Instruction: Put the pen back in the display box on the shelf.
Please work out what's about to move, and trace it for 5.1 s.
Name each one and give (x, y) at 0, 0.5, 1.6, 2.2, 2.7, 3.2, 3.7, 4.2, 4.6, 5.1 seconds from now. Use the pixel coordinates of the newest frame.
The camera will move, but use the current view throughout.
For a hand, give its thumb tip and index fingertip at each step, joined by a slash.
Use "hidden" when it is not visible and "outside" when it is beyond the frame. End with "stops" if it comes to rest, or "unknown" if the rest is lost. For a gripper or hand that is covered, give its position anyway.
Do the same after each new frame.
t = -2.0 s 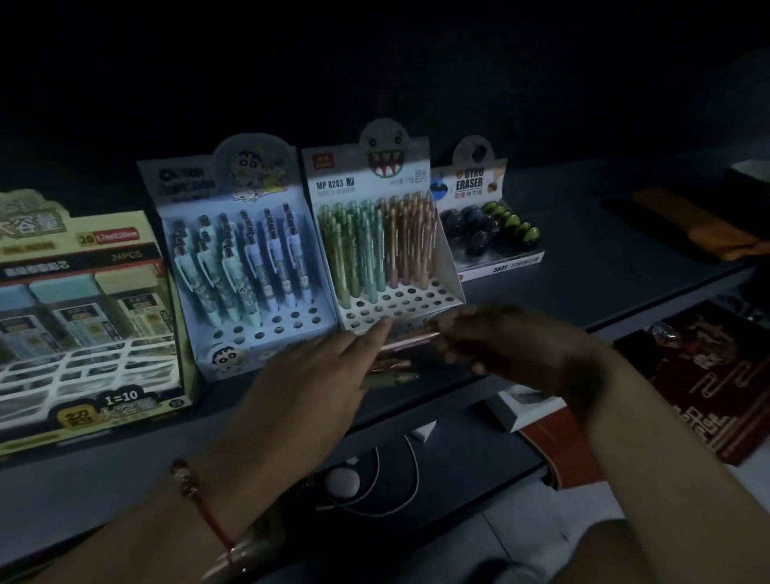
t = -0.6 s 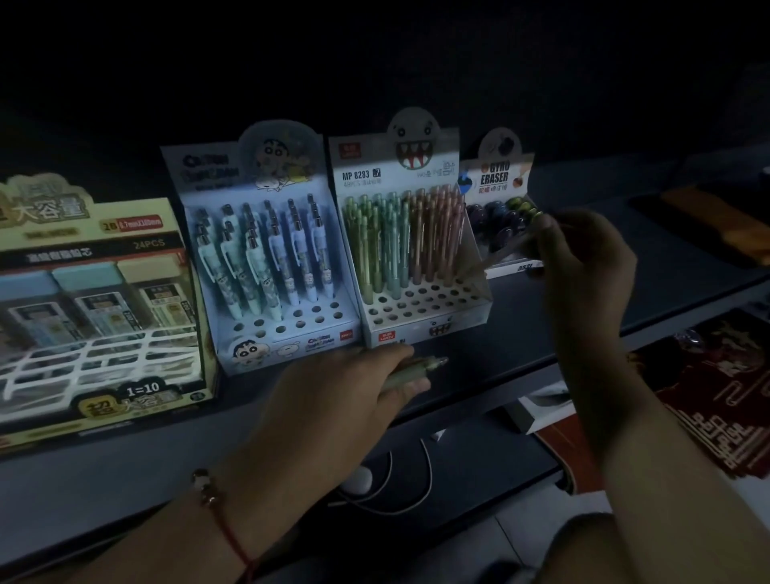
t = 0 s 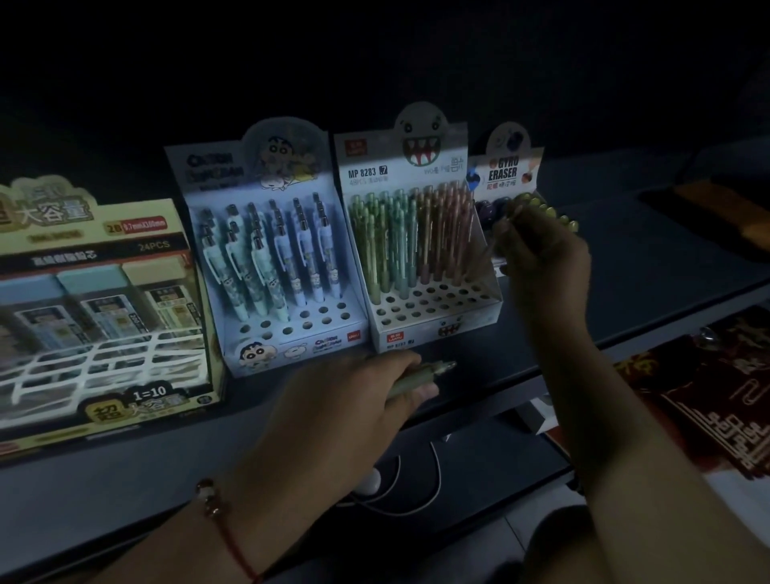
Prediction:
pink pen: (492, 244) (464, 246) (471, 242) (471, 242) (471, 242) hidden hidden hidden hidden hidden
rose-brown pen: hidden hidden (413, 318) (458, 300) (479, 262) (465, 256) (443, 257) (432, 255) stops
green pen: (415, 379) (389, 363) (379, 343) (373, 333) (390, 343) (403, 353) (390, 351) (379, 351) (379, 349) (386, 362)
left hand: (444, 379)/(427, 349) (415, 367)/(405, 352) (405, 354)/(412, 305) (387, 338)/(396, 344) (401, 353)/(412, 309) (413, 358)/(421, 328) (404, 352)/(413, 330) (397, 352)/(404, 330) (393, 354)/(400, 331) (406, 366)/(405, 348)
right hand: (507, 225)/(493, 216) (475, 224)/(470, 219) (436, 293)/(419, 303) (500, 258)/(490, 266) (539, 227)/(529, 224) (494, 234)/(485, 229) (456, 227)/(450, 226) (437, 241)/(432, 254) (445, 255)/(438, 265) (422, 352)/(423, 346)

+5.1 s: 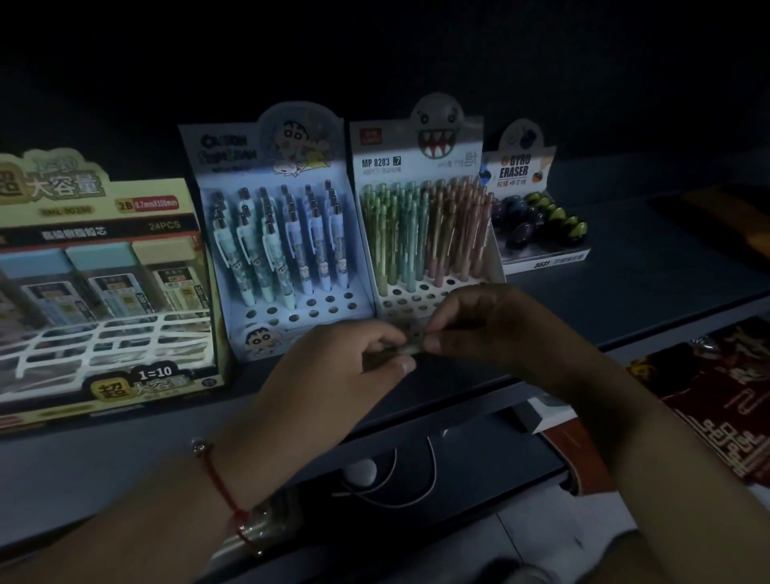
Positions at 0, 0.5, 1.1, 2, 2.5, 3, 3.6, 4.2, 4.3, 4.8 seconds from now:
green pen: (395, 353) (386, 329) (471, 256) (407, 258) (400, 260) (397, 258) hidden hidden hidden hidden
left hand: (414, 358)/(414, 341) (403, 328)/(409, 315) (430, 374)/(427, 309) (420, 397)/(419, 333) (424, 397)/(422, 335) (432, 398)/(433, 332) outside outside outside outside
right hand: (430, 345)/(431, 339) (410, 354)/(406, 362) (475, 243)/(464, 248) (413, 240)/(421, 251) (403, 246)/(408, 260) (436, 281)/(434, 294) outside outside outside outside

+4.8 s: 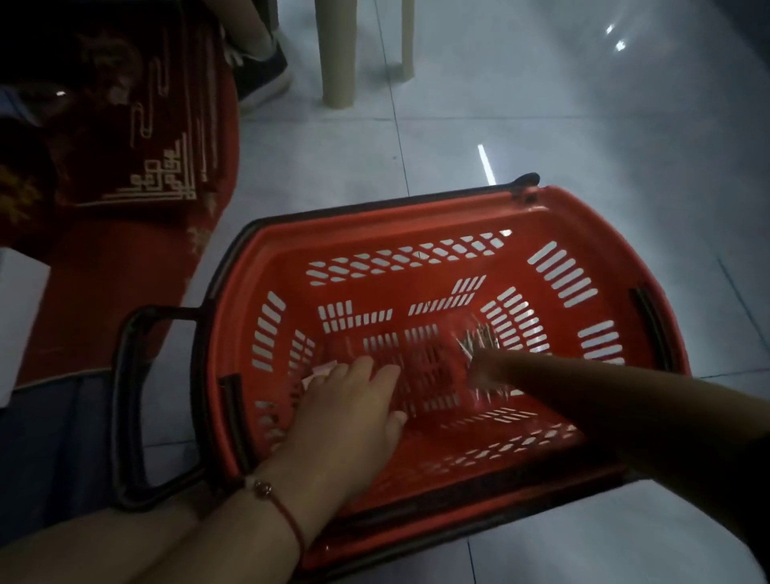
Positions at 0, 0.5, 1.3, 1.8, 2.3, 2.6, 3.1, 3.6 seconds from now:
green pen: hidden hidden (366, 394) (312, 442) hidden hidden hidden hidden
pink pen: hidden hidden (357, 438) (258, 511) hidden hidden hidden hidden
teal pen: hidden hidden (346, 382) (212, 429) hidden hidden hidden hidden
left hand: (410, 400)/(402, 348) (387, 402)/(384, 355) (375, 328)/(378, 345) (249, 333)/(288, 355) unknown
right hand: (470, 386)/(476, 392) (455, 368)/(455, 373) (351, 378)/(324, 378) (288, 387)/(283, 418) unknown

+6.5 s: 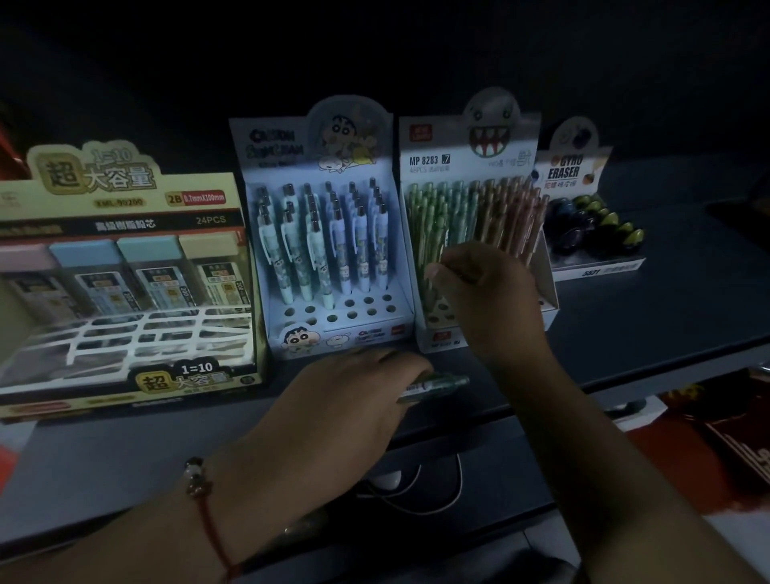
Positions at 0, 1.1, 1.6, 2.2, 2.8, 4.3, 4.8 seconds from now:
pink pen: hidden (499, 305) (587, 275) (579, 266) (551, 262) stops
teal pen: (423, 390) (401, 339) (464, 408) (473, 415) (462, 408) (436, 380) (438, 360)
green pen: (433, 382) (398, 329) (458, 390) (463, 398) (453, 390) (424, 366) (423, 352)
left hand: (409, 371)/(424, 364) (428, 359)/(426, 293) (492, 418)/(478, 362) (498, 424)/(487, 373) (491, 418)/(481, 357) (455, 380)/(457, 329) (446, 365)/(475, 354)
right hand: (433, 265)/(435, 267) (562, 271)/(526, 279) (636, 228)/(604, 237) (588, 227)/(577, 214) (560, 228)/(548, 236) (516, 282)/(509, 270) (441, 361)/(431, 354)

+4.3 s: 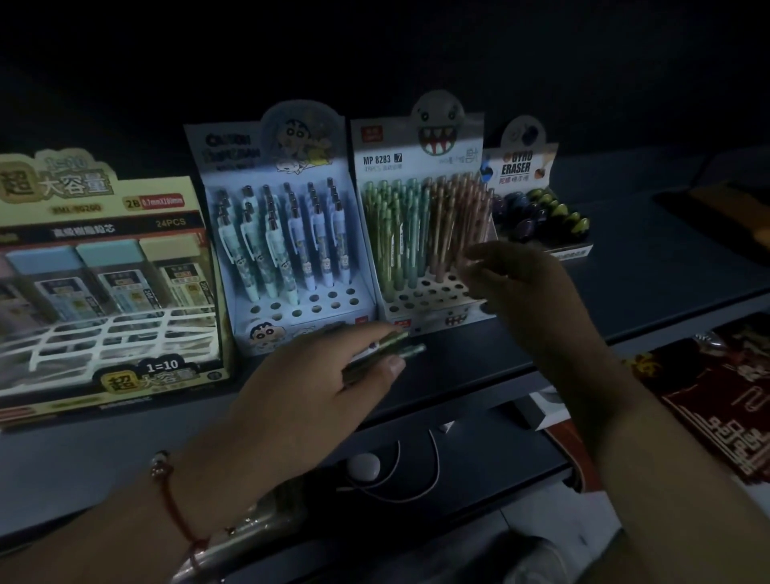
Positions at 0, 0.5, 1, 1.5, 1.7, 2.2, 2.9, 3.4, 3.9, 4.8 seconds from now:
teal pen: (387, 360) (389, 341) (404, 321) (458, 275) (461, 258) (461, 256) (436, 247) (429, 250) (425, 244) (425, 244)
green pen: (377, 348) (373, 334) (366, 329) (370, 336) (389, 345) (402, 361) (395, 357) (392, 358) (383, 352) (403, 344)
left hand: (404, 358)/(407, 313) (396, 345)/(419, 332) (380, 334)/(386, 304) (385, 341)/(394, 305) (395, 354)/(413, 313) (398, 366)/(420, 328) (396, 362)/(418, 324) (391, 363)/(414, 325) (385, 356)/(405, 317) (401, 363)/(411, 324)
right hand: (465, 269)/(459, 258) (393, 344)/(385, 338) (426, 293)/(425, 306) (509, 241)/(492, 252) (517, 239)/(494, 233) (475, 237)/(470, 233) (445, 218)/(440, 214) (429, 221)/(429, 243) (428, 253)/(426, 256) (418, 323)/(412, 327)

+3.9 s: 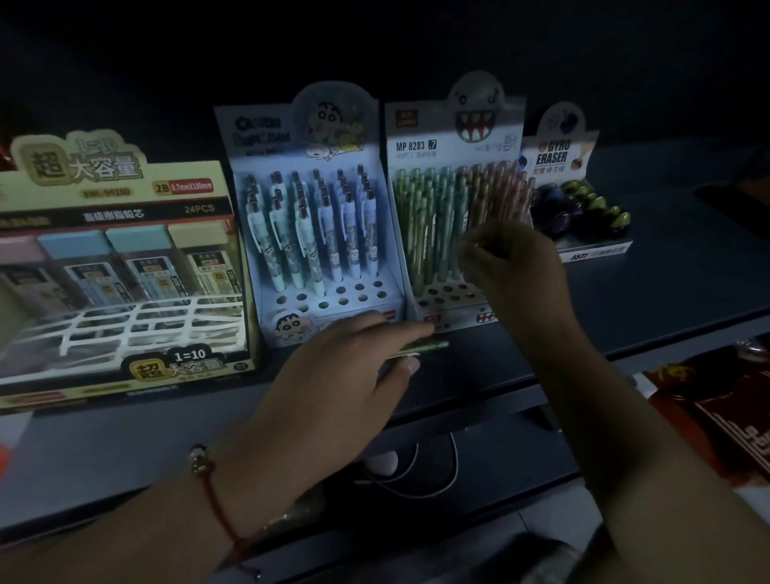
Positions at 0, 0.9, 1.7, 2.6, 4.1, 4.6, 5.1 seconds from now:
green pen: (416, 349) (438, 342) (470, 254) (440, 259) hidden hidden hidden
left hand: (418, 354)/(440, 313) (437, 362)/(447, 321) (453, 377)/(445, 335) (433, 361)/(431, 314) unknown
right hand: (463, 246)/(461, 250) (455, 320)/(448, 324) (502, 217)/(484, 216) (442, 225)/(446, 256) outside outside outside

